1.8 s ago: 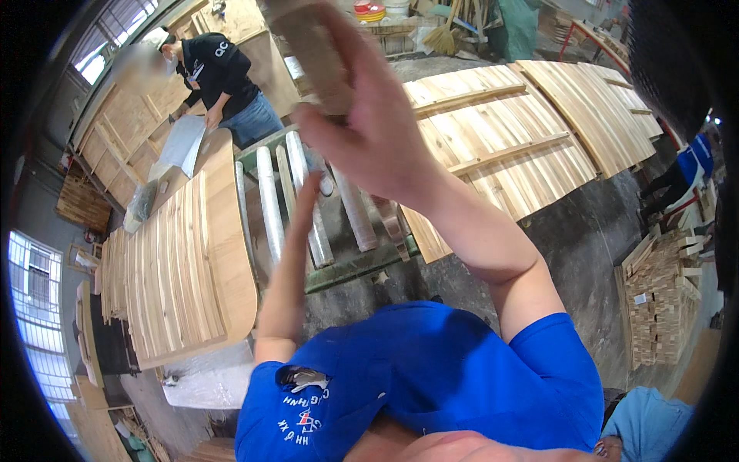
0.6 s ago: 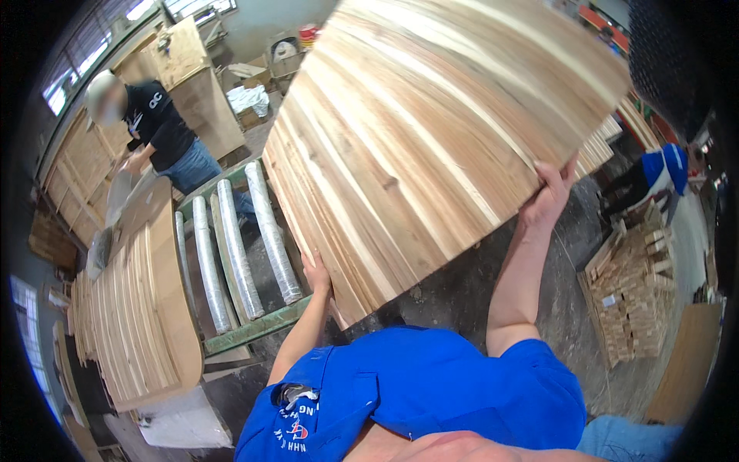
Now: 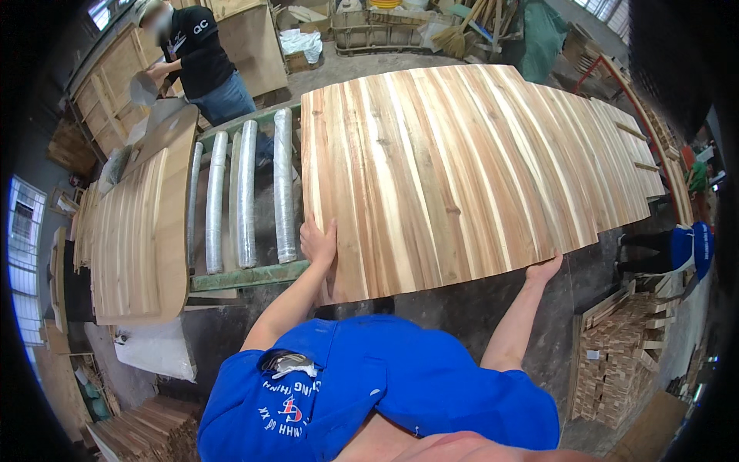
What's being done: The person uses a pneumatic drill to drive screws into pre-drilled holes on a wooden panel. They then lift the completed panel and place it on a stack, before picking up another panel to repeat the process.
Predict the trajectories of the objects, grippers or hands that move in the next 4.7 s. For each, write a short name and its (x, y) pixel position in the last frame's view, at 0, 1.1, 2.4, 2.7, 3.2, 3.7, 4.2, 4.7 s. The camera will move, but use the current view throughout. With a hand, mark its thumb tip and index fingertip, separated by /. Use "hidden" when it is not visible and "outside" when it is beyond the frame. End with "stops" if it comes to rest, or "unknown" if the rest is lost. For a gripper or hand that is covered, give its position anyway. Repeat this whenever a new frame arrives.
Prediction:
large striped wooden panel: (427, 179) (398, 163) stops
left hand: (335, 220)/(310, 212) (253, 394)/(241, 386) (196, 447)/(200, 449) (148, 421)/(151, 421) (115, 380)/(118, 379) (92, 338)/(94, 337) (83, 270)/(82, 266) (82, 249)/(78, 244)
right hand: (558, 247)/(552, 236) (322, 322)/(325, 320) (130, 374)/(133, 371) (107, 337)/(108, 331) (103, 292)/(105, 283) (104, 291)/(105, 285) (98, 311)/(103, 310) (96, 303)/(98, 304)

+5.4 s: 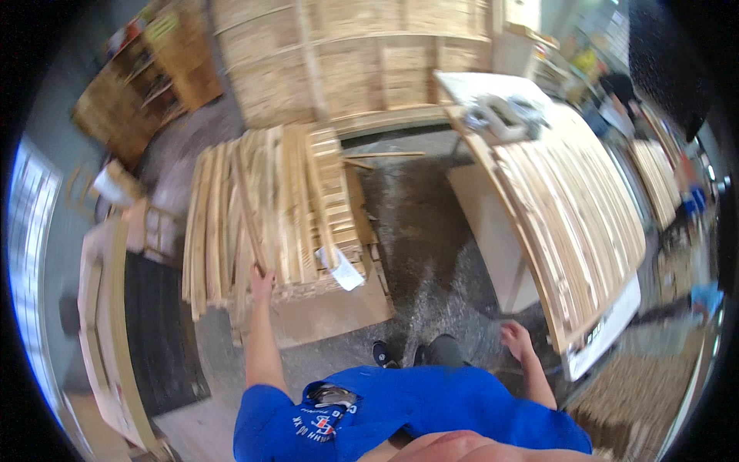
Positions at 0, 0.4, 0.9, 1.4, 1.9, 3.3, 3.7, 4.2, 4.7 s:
wooden strip with drilled holes: (246, 208) (392, 155) (579, 171) (573, 186) (560, 189) (559, 187) (563, 191) (564, 187) (560, 187)
wooden strip with drilled holes: (252, 208) (406, 168) (589, 200) (605, 254) (594, 257) (594, 255) (595, 261) (595, 257) (593, 254)
left hand: (275, 268)/(254, 258) (405, 265)/(382, 239) (544, 212)/(539, 195) (542, 205)/(550, 194) (548, 200)/(556, 188) stops
right hand: (500, 330)/(499, 325) (465, 263)/(464, 246) (567, 218)/(568, 218) (586, 265)/(589, 267) (574, 267)/(579, 273) (574, 267)/(581, 271) (574, 269)/(583, 274) (574, 269)/(581, 274) (574, 265)/(577, 270)

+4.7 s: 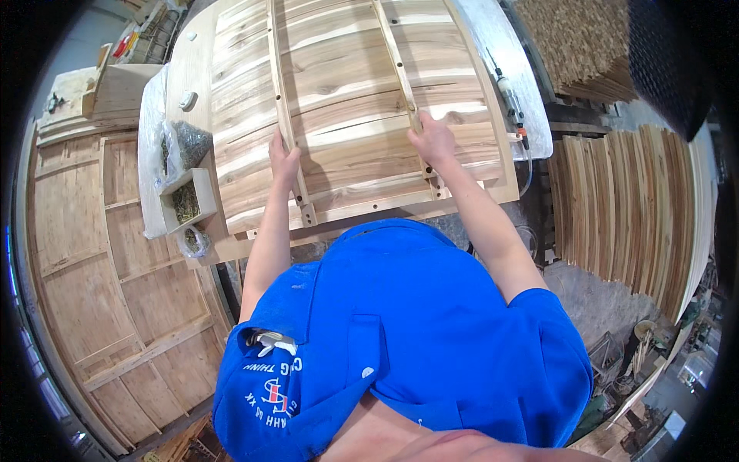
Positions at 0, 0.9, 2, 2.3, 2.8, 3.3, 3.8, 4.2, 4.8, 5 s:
wooden strip with drilled holes: (400, 66) (413, 60) (413, 60) (413, 60) (424, 69) (411, 63) (400, 60) (402, 60) stops
left hand: (297, 148)/(281, 124) (248, 151)/(230, 148) (238, 130)/(216, 137) (240, 129)/(217, 135) (305, 138)/(285, 115) (300, 139)/(278, 116) (299, 141)/(280, 116) (301, 139)/(280, 115) (276, 144)/(260, 137) (247, 165)/(241, 159)
right hand: (411, 131)/(420, 120) (473, 120)/(488, 113) (481, 103)/(492, 96) (481, 105)/(492, 95) (431, 119)/(449, 107) (420, 114)/(429, 105) (419, 119)/(426, 106) (415, 119)/(425, 105) (548, 151)/(537, 156) (541, 158)/(517, 164)

